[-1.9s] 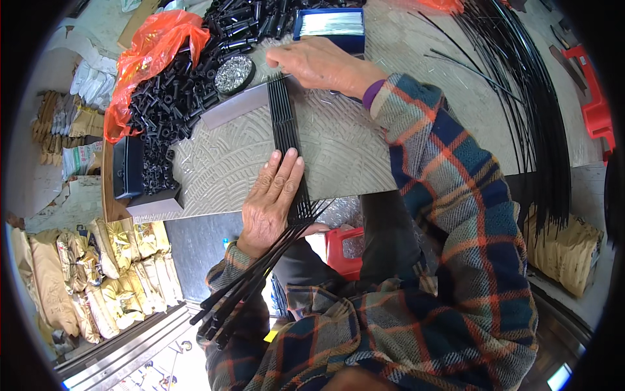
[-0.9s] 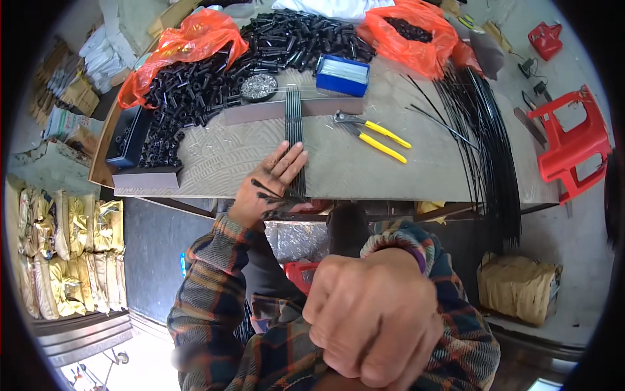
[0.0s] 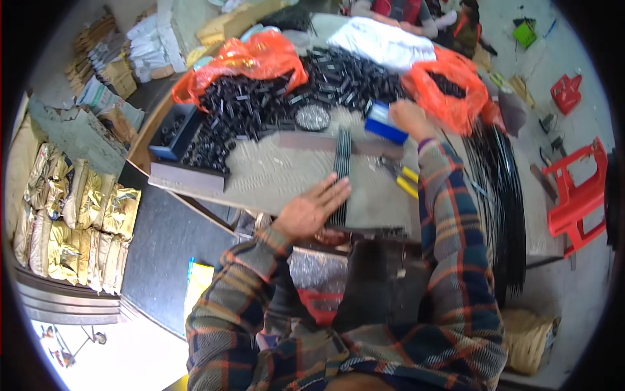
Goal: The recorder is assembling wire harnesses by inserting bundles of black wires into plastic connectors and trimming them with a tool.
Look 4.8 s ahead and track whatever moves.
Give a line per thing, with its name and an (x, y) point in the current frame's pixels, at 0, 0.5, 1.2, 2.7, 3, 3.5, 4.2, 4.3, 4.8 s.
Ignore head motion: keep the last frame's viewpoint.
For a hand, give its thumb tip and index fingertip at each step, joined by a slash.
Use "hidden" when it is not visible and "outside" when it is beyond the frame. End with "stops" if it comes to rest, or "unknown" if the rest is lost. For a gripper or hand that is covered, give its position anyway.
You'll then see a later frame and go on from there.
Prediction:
bundle of thin black rods: (339, 205) (343, 216) (358, 227) (350, 243) (350, 226) (363, 287) (324, 256) (326, 252) (326, 291)
thin silver wire: hidden hidden hidden (344, 228) hidden hidden hidden hidden (300, 291)
left hand: (335, 234)/(349, 188) (359, 243)/(369, 183) (371, 214)/(386, 190) (364, 248)/(368, 212) (339, 232)/(358, 202) (297, 252)/(278, 226) (334, 290)/(335, 283) (336, 296)/(343, 289) (321, 293)/(341, 292)
right hand: (396, 114)/(394, 115) (426, 227)/(423, 220) (406, 218)/(400, 203) (369, 235)/(369, 218) (394, 300)/(393, 296) (448, 343)/(455, 327) (325, 298)/(318, 297) (328, 295)/(323, 292) (350, 265)/(333, 243)

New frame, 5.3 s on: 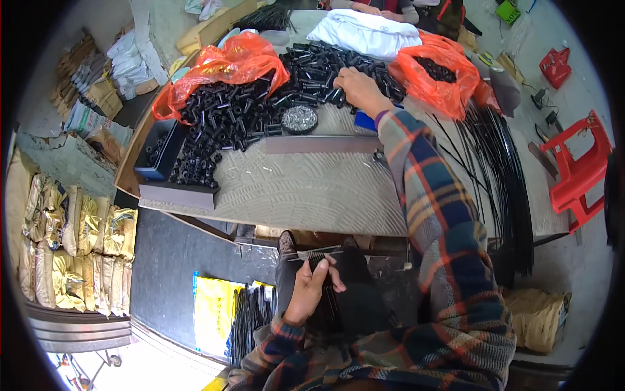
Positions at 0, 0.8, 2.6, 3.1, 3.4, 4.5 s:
bundle of thin black rods: (326, 293) (327, 309) (352, 349) (352, 346) (353, 346) (347, 343)
slim black plastic connector: hidden hidden (335, 274) (340, 283) (341, 283) (314, 273)
black plastic sleeve connector: hidden hidden (348, 245) (350, 254) (350, 253) (355, 285)
thin silver wire: (314, 255) (313, 255) (357, 286) (357, 281) (357, 280) (332, 281)
left hand: (324, 261)/(333, 263) (323, 260)/(332, 261) (341, 299)/(333, 281) (342, 295)/(333, 284) (341, 292)/(331, 275) (322, 294)/(312, 282)
right hand: (346, 89)/(338, 86) (339, 74)/(339, 71) (330, 265)/(327, 258) (333, 276)/(330, 263) (334, 276)/(331, 264) (329, 297)/(326, 290)

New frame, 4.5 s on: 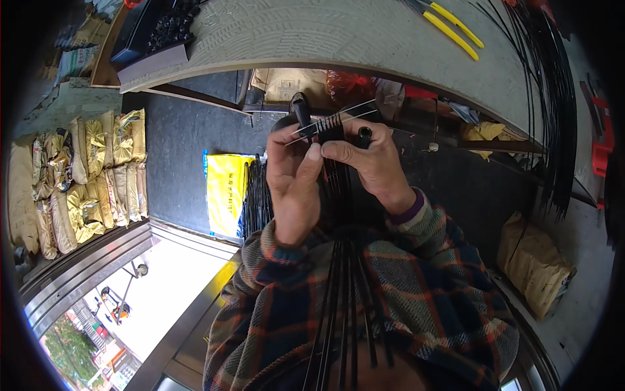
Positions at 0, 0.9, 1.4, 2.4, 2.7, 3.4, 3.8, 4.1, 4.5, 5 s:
bundle of thin black rods: (344, 225) (351, 230) (346, 233) (338, 233) (337, 234) (329, 232) (342, 236) (344, 240) (350, 236) (276, 189)
slim black plastic connector: (304, 115) (292, 126) (286, 130) (336, 123) (330, 126) (305, 135) (281, 140) (268, 146) (273, 148) hidden
black plastic sleeve connector: (363, 137) (356, 151) (348, 155) (314, 85) (315, 86) (300, 99) (264, 108) (251, 115) (255, 116) (263, 104)
thin silver wire: (330, 128) (324, 135) (315, 134) (353, 132) (343, 131) (324, 133) (308, 133) (294, 141) (298, 140) (314, 135)
left hand: (315, 146)/(301, 127) (292, 147)/(293, 128) (284, 149)/(288, 133) (329, 145)/(328, 125) (327, 141)/(323, 121) (304, 147)/(305, 122) (270, 155)/(282, 126) (263, 159)/(282, 128) (265, 157)/(290, 123) (254, 213)/(232, 137)
right hand: (324, 151)/(321, 142) (320, 160)/(316, 149) (311, 161)/(310, 150) (313, 108)/(291, 56) (308, 107)/(300, 61) (311, 157)/(348, 67) (303, 153)/(306, 140) (292, 164)/(292, 159) (296, 162)/(288, 157) (281, 158)/(291, 146)

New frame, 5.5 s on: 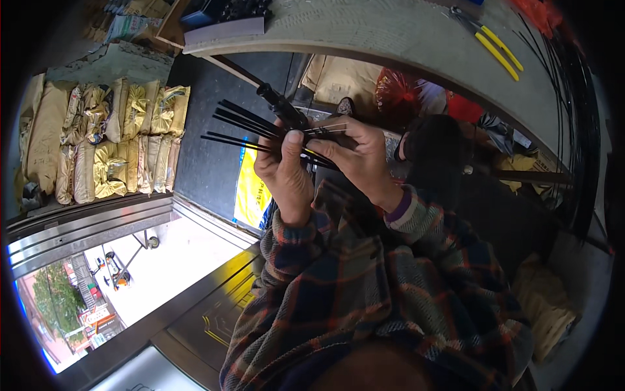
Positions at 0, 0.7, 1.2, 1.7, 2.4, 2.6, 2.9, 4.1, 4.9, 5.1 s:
bundle of thin black rods: (311, 154) (312, 170) (309, 177) (310, 175) (310, 170) (312, 175) (311, 175) (291, 179) (292, 174) (316, 159)
black plastic sleeve connector: (281, 106) (271, 123) (269, 130) (275, 135) (274, 135) (273, 144) (272, 143) (276, 162) (303, 160) (326, 147)
thin silver wire: (322, 131) hidden hidden (322, 147) (316, 151) (314, 152) (315, 154) (323, 171) (334, 164) (347, 148)
left hand: (289, 133)/(283, 120) (286, 150)/(280, 138) (288, 155)/(282, 146) (288, 160)/(288, 142) (287, 157)/(289, 144) (285, 160)/(293, 141) (282, 163)/(289, 142) (290, 179)/(312, 156) (322, 173)/(328, 157) (354, 158)/(347, 145)
right hand: (312, 143)/(312, 130) (309, 151)/(317, 147) (308, 154)/(315, 137) (307, 162)/(316, 144) (314, 162)/(317, 154) (312, 168)/(315, 154) (311, 175)/(315, 161) (312, 185)/(321, 160) (328, 178)/(325, 143) (347, 162)/(336, 129)

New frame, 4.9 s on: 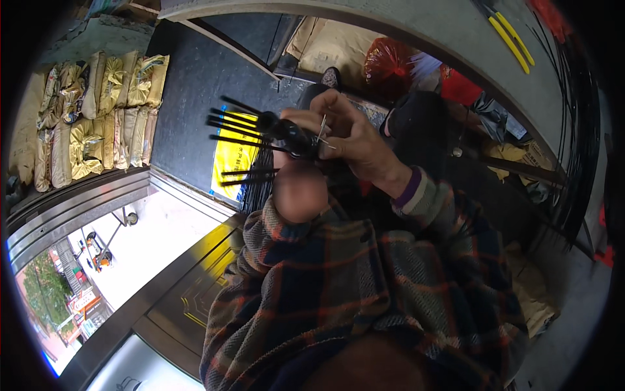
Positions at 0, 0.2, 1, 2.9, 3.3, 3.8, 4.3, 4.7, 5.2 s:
bundle of thin black rods: (273, 149) (302, 132) (295, 128) (331, 205) (330, 199) (317, 169) (278, 161) (273, 161) (270, 165)
black plastic sleeve connector: (287, 133) (315, 118) (310, 120) (349, 200) (351, 191) (334, 156) (285, 150) (275, 143) (271, 152)
yellow-handled cutting pliers: (505, 35) (505, 35) (453, 59) (415, 206) (420, 200) (403, 157) (385, 104) (373, 108) (371, 120)
thin silver wire: (324, 139) (340, 120) (339, 135) hidden hidden hidden (322, 155) (318, 147) (317, 156)
left hand: (311, 150)/(318, 130) (348, 133)/(342, 118) (340, 134)/(329, 128) (363, 226)/(381, 181) (368, 228)/(390, 183) (370, 191)/(362, 145) (340, 162)/(313, 98) (325, 148)/(296, 104) (321, 156)/(297, 96)
right hand: (316, 155)/(314, 113) (339, 137)/(328, 98) (440, 81)/(435, 62) (447, 239)/(427, 191) (449, 229)/(434, 193) (419, 176)/(412, 148) (355, 164)/(353, 131) (323, 163)/(339, 139) (390, 131)/(383, 112)

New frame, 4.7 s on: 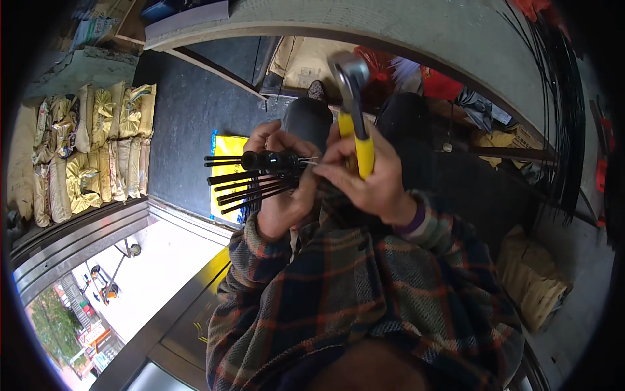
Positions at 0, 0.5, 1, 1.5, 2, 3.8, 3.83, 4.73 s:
bundle of thin black rods: (269, 180) (267, 184) (262, 181) (274, 201) (263, 185) (278, 123) (278, 121) (253, 139)
black plastic sleeve connector: (269, 162) (266, 171) (260, 169) (291, 193) (279, 172) (297, 109) (296, 108) (266, 118)
yellow-handled cutting pliers: (355, 117) (356, 129) (361, 141) (377, 194) (367, 170) outside outside outside
left hand: (316, 161)/(284, 124) (313, 169)/(283, 116) (312, 168)/(287, 111) (331, 229)/(334, 155) (323, 205)/(324, 148) (291, 114)/(318, 94) (287, 114)/(320, 97) (246, 132)/(306, 115)
right hand: (315, 175)/(327, 151) (373, 136)/(365, 119) (367, 128)/(350, 108) (415, 233)/(391, 193) (408, 188)/(385, 165) outside stops

